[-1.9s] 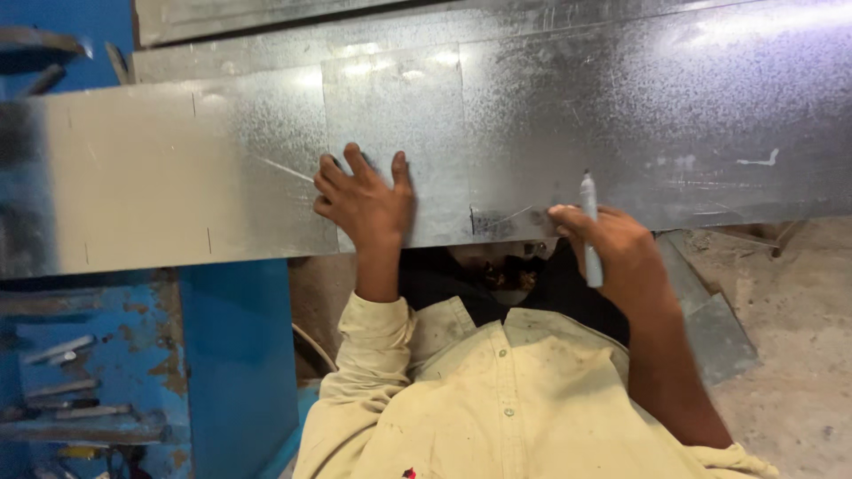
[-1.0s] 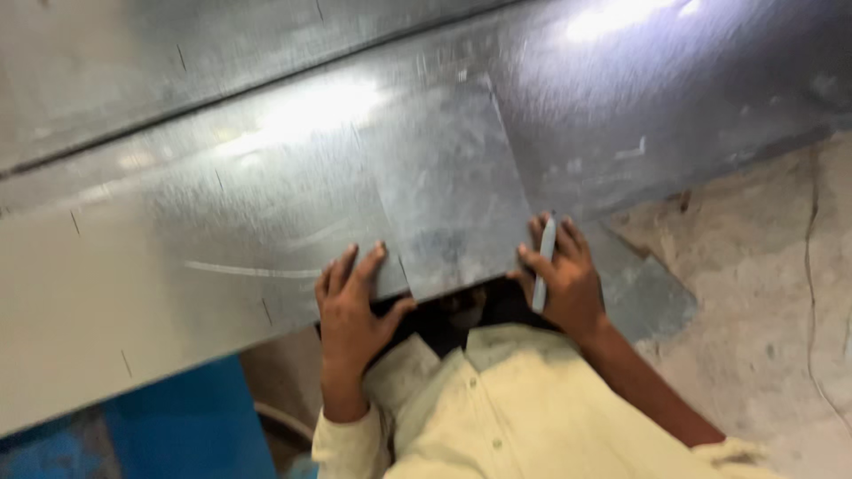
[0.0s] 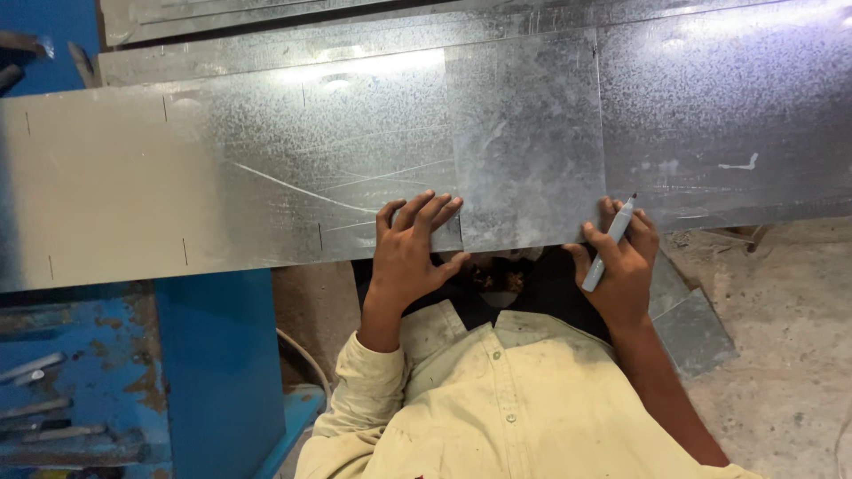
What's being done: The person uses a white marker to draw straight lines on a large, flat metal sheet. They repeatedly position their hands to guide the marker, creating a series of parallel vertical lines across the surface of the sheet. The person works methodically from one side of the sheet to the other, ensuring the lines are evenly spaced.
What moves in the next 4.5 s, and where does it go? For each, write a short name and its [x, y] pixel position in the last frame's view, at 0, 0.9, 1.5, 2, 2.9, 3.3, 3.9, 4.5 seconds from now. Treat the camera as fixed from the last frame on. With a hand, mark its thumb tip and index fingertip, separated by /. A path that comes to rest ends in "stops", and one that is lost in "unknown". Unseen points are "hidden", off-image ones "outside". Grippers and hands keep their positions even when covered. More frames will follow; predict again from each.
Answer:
white marker pen: [608, 243] [610, 240] [610, 237] [614, 238] [610, 237] [639, 237] [633, 237] [644, 239]
left hand: [466, 255]/[449, 199] [465, 251]/[447, 198] [464, 249]/[440, 198] [465, 248]/[441, 196] [461, 248]/[453, 207] [461, 248]/[459, 214] stops
right hand: [567, 241]/[586, 229] [565, 240]/[586, 226] [566, 238]/[586, 224] [565, 238]/[587, 224] [563, 241]/[584, 223] [602, 232]/[606, 221] [595, 229]/[601, 220] [606, 236]/[613, 217]

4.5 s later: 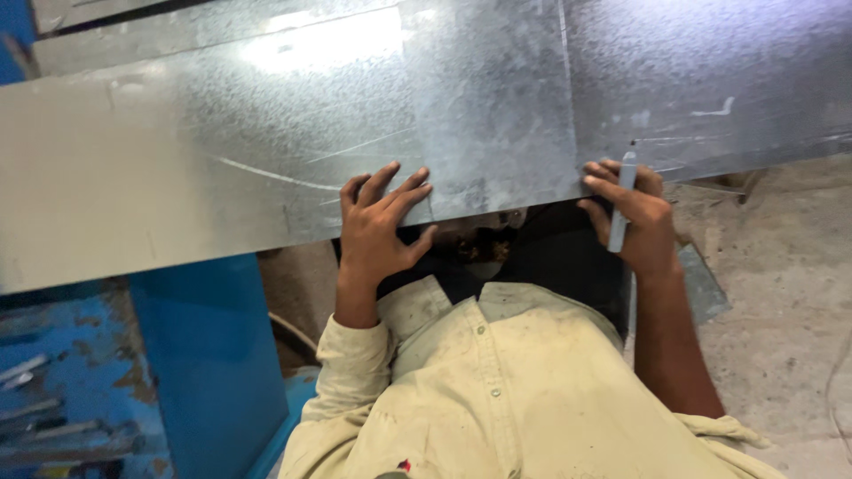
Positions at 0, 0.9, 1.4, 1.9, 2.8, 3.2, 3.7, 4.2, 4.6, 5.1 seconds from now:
white marker pen: [622, 200] [665, 144] [607, 10] [587, 7] [622, 178] [618, 187] [717, 161] [723, 183] [653, 184] [558, 203]
long galvanized metal sheet: [426, 114] [426, 114] [426, 114] [426, 114] [426, 114] [426, 114] [426, 114] [315, 137] [364, 126] [353, 122]
left hand: [432, 227]/[428, 188] [460, 204]/[433, 144] [527, 211]/[542, 143] [528, 204]/[539, 142] [537, 203]/[548, 140] [538, 201]/[550, 138] [499, 247]/[487, 236] [410, 215]/[434, 229] [349, 226]/[368, 240] [248, 252]/[261, 264]
right hand: [583, 199]/[589, 179] [660, 130]/[634, 111] outside outside [601, 159]/[599, 158] [596, 167]/[596, 161] [683, 167]/[697, 134] [696, 179]/[696, 157] [638, 179]/[640, 172] [525, 205]/[542, 193]

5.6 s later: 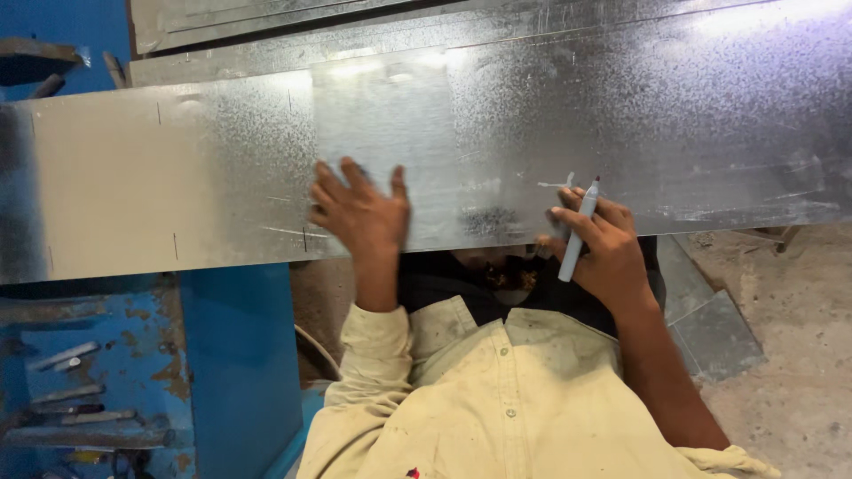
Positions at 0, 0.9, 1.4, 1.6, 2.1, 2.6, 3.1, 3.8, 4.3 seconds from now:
white marker pen: [579, 230] [568, 242] [569, 238] [566, 237] [564, 241] [564, 238] [567, 234] [612, 237] [610, 239]
small rectangular metal template plate: [383, 153] [502, 135] [500, 135] [500, 130] [502, 129] [498, 128] [500, 131] stops
left hand: [398, 171]/[346, 164] [445, 251]/[420, 187] [443, 249]/[416, 187] [443, 247]/[414, 186] [442, 246]/[414, 187] [439, 244]/[414, 185] [440, 242]/[417, 182] [438, 246]/[434, 195] [442, 242]/[424, 186]
right hand: [539, 242]/[555, 212] [535, 240]/[549, 219] [534, 237]/[548, 216] [533, 235]/[546, 214] [531, 238]/[545, 218] [530, 232]/[544, 215] [531, 235]/[546, 215] [579, 236]/[586, 218] [577, 232]/[580, 220]

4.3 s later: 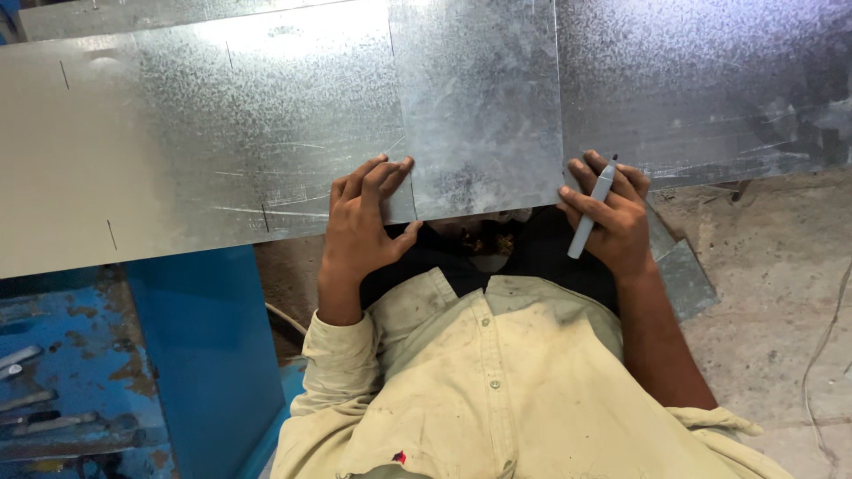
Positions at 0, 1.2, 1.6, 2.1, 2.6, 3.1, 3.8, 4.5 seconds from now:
white marker pen: [592, 209] [594, 206] [596, 203] [592, 207] [599, 214] [598, 12] [573, 23] [606, 183]
small rectangular metal template plate: [479, 101] [480, 96] [480, 95] [481, 98] [462, 108] stops
left hand: [419, 222]/[396, 163] [418, 224]/[393, 159] [418, 221]/[398, 157] [417, 223]/[399, 161] [425, 231]/[375, 156] [519, 225]/[506, 130] [499, 213]/[508, 131] [503, 211]/[512, 128]
right hand: [558, 203]/[561, 190] [558, 202]/[564, 187] [558, 198]/[565, 186] [559, 200]/[565, 188] [562, 211]/[574, 188] outside [547, 13]/[550, 10] [582, 166]/[579, 160]

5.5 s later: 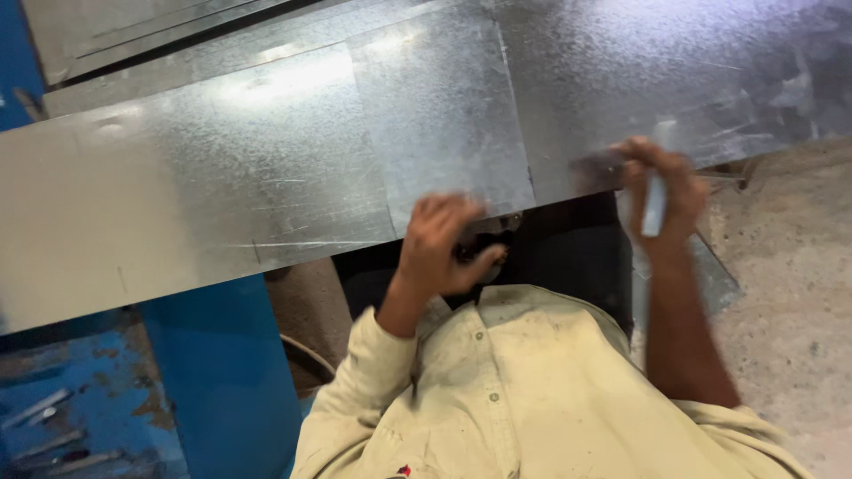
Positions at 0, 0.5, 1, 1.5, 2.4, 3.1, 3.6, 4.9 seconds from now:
white marker pen: [658, 180] [663, 186] [668, 192] [672, 198] [516, 203] [524, 205] [515, 200] [552, 198]
small rectangular metal template plate: [443, 120] [443, 120] [443, 120] [443, 120] [326, 166] [469, 130] [458, 126] [449, 125]
long galvanized metal sheet: [426, 130] [259, 197] [366, 162] [402, 144] [371, 147] stops
left hand: [497, 247]/[482, 205] [366, 248]/[395, 258] [333, 258]/[357, 273] [247, 270]/[273, 269] [329, 161]/[271, 157] [422, 262]/[393, 197] [414, 240]/[403, 205] [412, 241]/[371, 191]

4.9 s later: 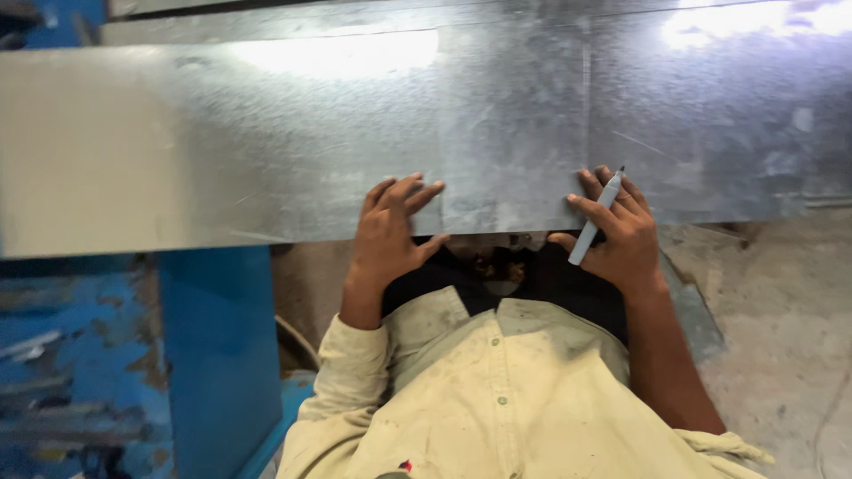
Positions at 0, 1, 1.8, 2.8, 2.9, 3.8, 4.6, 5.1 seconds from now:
white marker pen: [596, 217] [611, 232] [616, 235] [658, 216] [690, 190] [618, 53] [635, 76] [632, 225]
left hand: [449, 235]/[421, 178] [448, 231]/[436, 180] [445, 236]/[433, 183] [437, 226]/[419, 172] [430, 217]/[415, 165] [555, 234]/[556, 152] [564, 229]/[558, 151] [566, 226]/[562, 150]
right hand: [550, 236]/[569, 198] [582, 229]/[589, 214] [580, 231]/[591, 216] [622, 211]/[627, 189] [669, 176]/[647, 156] [599, 37]/[599, 41] [615, 62]/[610, 65] [616, 205]/[612, 195]

